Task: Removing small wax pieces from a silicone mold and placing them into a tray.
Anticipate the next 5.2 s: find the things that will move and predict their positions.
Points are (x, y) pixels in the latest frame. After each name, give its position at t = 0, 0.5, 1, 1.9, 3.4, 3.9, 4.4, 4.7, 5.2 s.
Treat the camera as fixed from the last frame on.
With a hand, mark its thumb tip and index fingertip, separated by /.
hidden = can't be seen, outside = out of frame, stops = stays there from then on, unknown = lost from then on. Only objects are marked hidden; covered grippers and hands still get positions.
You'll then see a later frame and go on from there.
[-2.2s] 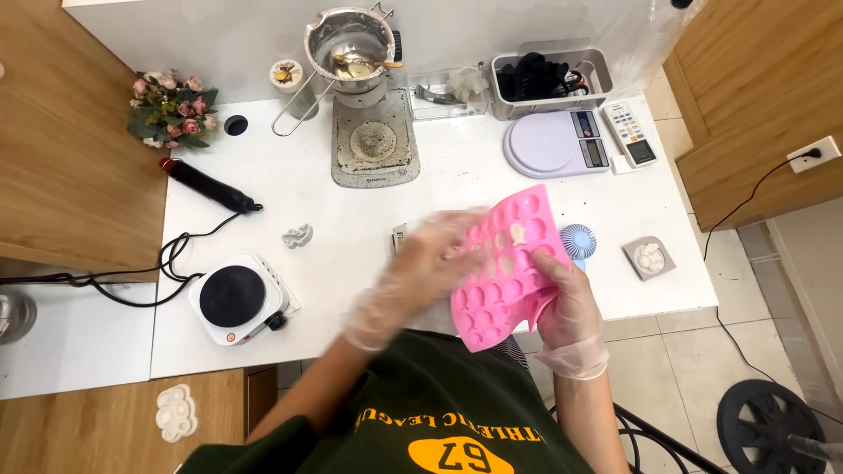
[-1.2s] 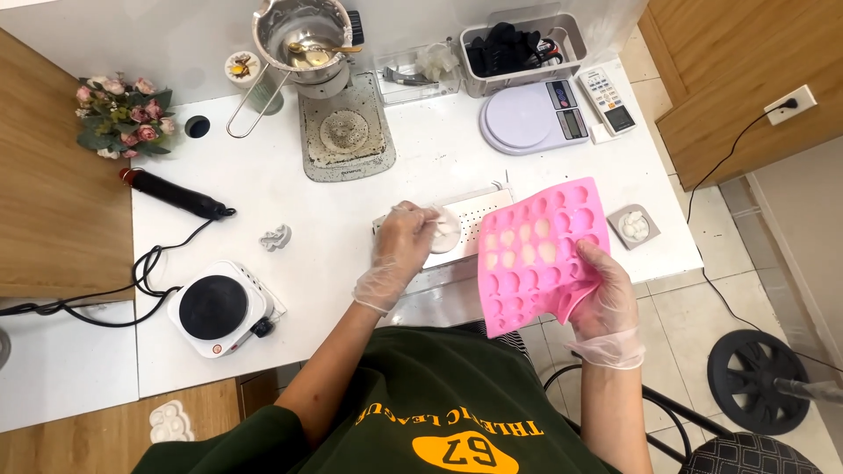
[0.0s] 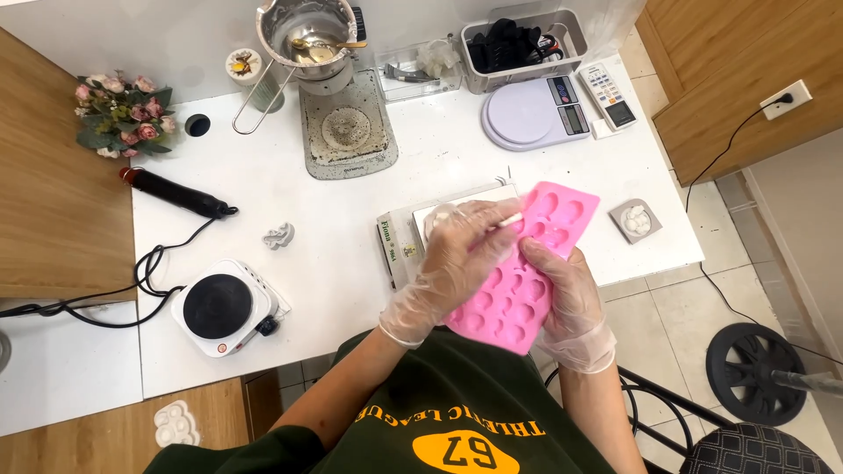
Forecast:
pink silicone mold: (522, 267) (557, 259) (547, 256) (542, 251) (544, 258) (538, 258) (590, 253) (576, 252) (555, 241)
small white wax piece: (510, 220) (435, 211) hidden hidden hidden hidden hidden hidden hidden
small white wax piece: hidden (546, 244) (541, 242) (508, 229) hidden hidden hidden hidden hidden
small white wax piece: hidden hidden hidden hidden hidden (509, 214) (447, 196) hidden hidden
small white wax piece: hidden hidden hidden hidden hidden hidden hidden (561, 205) (539, 202)
left hand: (515, 234)/(523, 198) (437, 203)/(441, 206) (453, 231)/(447, 207) (517, 237)/(517, 209) (530, 237)/(522, 199) (516, 222)/(524, 208) (443, 210)/(452, 190) (454, 228)/(463, 211) (503, 216)/(487, 170)
right hand: (530, 243)/(520, 220) (569, 241)/(556, 223) (569, 239)/(557, 222) (536, 234)/(536, 222) (555, 242)/(547, 220) (535, 242)/(533, 227) (598, 238)/(595, 227) (607, 243)/(603, 236) (591, 240)/(578, 214)

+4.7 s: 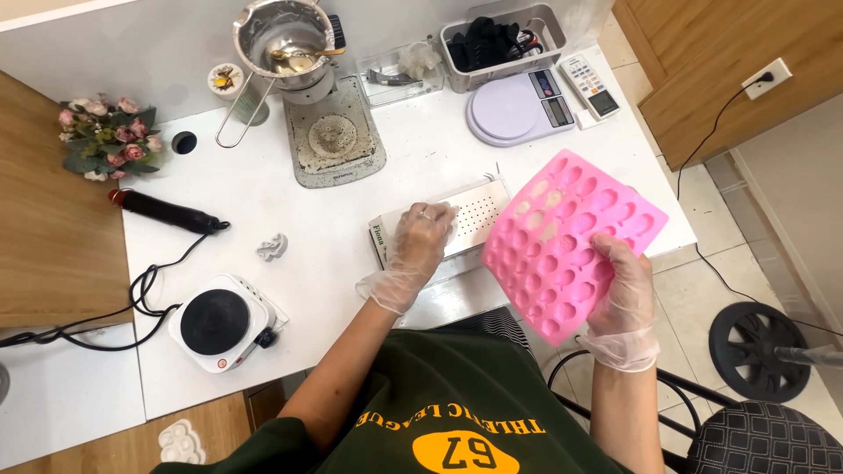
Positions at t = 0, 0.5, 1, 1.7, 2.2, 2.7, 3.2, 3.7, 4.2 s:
pink silicone mold: (570, 245) (548, 235) (483, 234) (383, 224) (335, 238) (363, 241) (375, 243) (379, 243) (348, 239)
small white wax piece: (553, 199) (531, 197) (501, 204) (495, 197) (449, 225) hidden hidden hidden hidden
small white wax piece: hidden hidden hidden (372, 224) (330, 233) (370, 228) (389, 228) (390, 227) hidden
small white wax piece: hidden hidden hidden (394, 221) (351, 224) hidden hidden hidden hidden
left hand: (449, 226)/(456, 208) (494, 213)/(477, 167) (489, 208)/(505, 207) (349, 193)/(384, 196) (298, 215)/(313, 203) (332, 210)/(363, 205) (363, 207)/(382, 204) (362, 211)/(378, 208) (315, 211)/(340, 201)
right hand: (601, 235)/(596, 228) (583, 232)/(571, 206) (505, 226)/(526, 186) (501, 207)/(489, 198) (449, 230)/(458, 231) (468, 211)/(468, 203) (385, 246)/(390, 206) (393, 233)/(393, 210) (464, 207)/(461, 197)

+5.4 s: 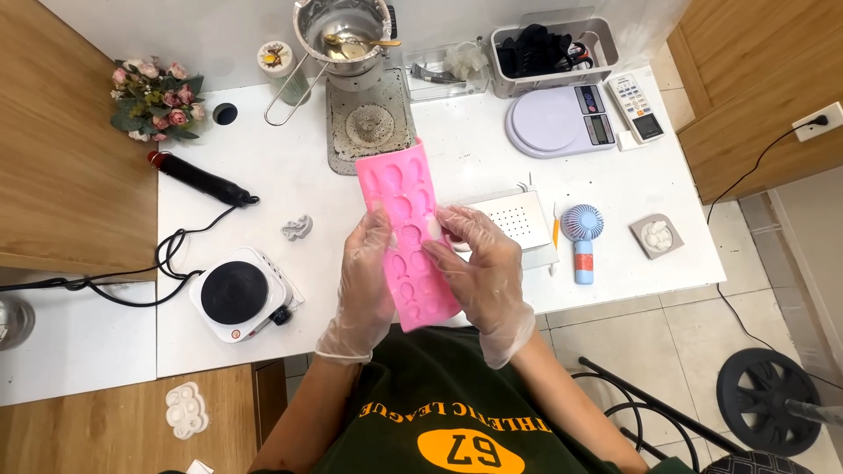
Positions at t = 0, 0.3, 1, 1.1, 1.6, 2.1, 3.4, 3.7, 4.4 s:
pink silicone mold: (408, 237) (406, 243) (412, 245) (412, 246) (422, 253) (417, 254) (356, 242) (351, 241) (381, 242)
small white wax piece: (435, 229) (432, 236) (438, 232) (439, 235) (447, 243) hidden hidden hidden hidden
small white wax piece: hidden hidden hidden hidden hidden hidden hidden (328, 247) (358, 244)
left hand: (377, 207)/(413, 197) (378, 210)/(408, 197) (384, 215)/(414, 204) (385, 215)/(414, 204) (393, 223)/(418, 218) (384, 219)/(414, 212) (320, 217)/(347, 208) (309, 219)/(339, 207) (339, 210)/(374, 199)
right hand: (423, 244)/(434, 209) (423, 248)/(431, 216) (434, 241)/(439, 216) (432, 243)/(438, 219) (442, 252)/(448, 229) (447, 251)/(439, 229) (490, 221)/(492, 200) (474, 225)/(469, 213) (471, 208)/(475, 207)

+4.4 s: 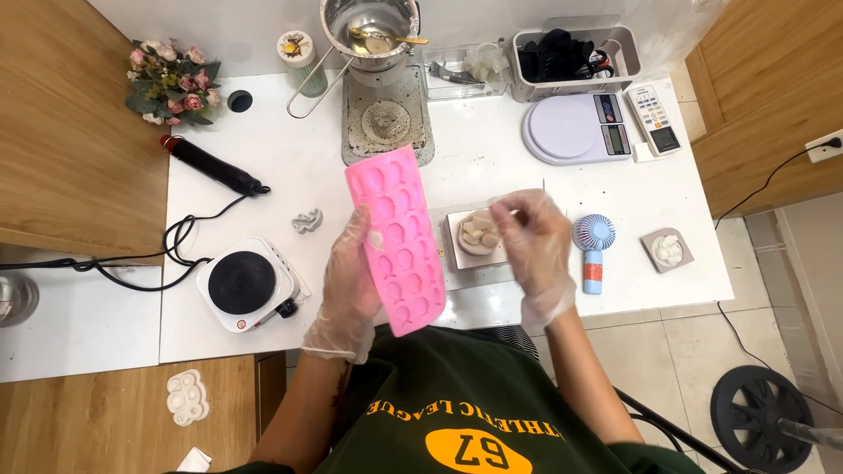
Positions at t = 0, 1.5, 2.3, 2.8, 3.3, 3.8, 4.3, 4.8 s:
pink silicone mold: (398, 240) (378, 213) (393, 228) (443, 253) (428, 245) (372, 239) (361, 245) (361, 245)
small white wax piece: (375, 240) (361, 206) (375, 209) (431, 229) (491, 220) (518, 233) (497, 241) hidden
left hand: (360, 204)/(394, 195) (356, 208)/(373, 200) (367, 206)/(392, 201) (415, 223)/(436, 229) (389, 214)/(404, 221) (331, 225)/(343, 226) (440, 242)/(420, 210) (499, 260)/(488, 203)
right hand: (491, 210)/(494, 210) (481, 235)/(480, 226) (513, 246)/(510, 220) (427, 258)/(438, 217) (504, 228)/(484, 229) (519, 237)/(518, 235) (497, 243)/(507, 243) (502, 258)/(512, 232)

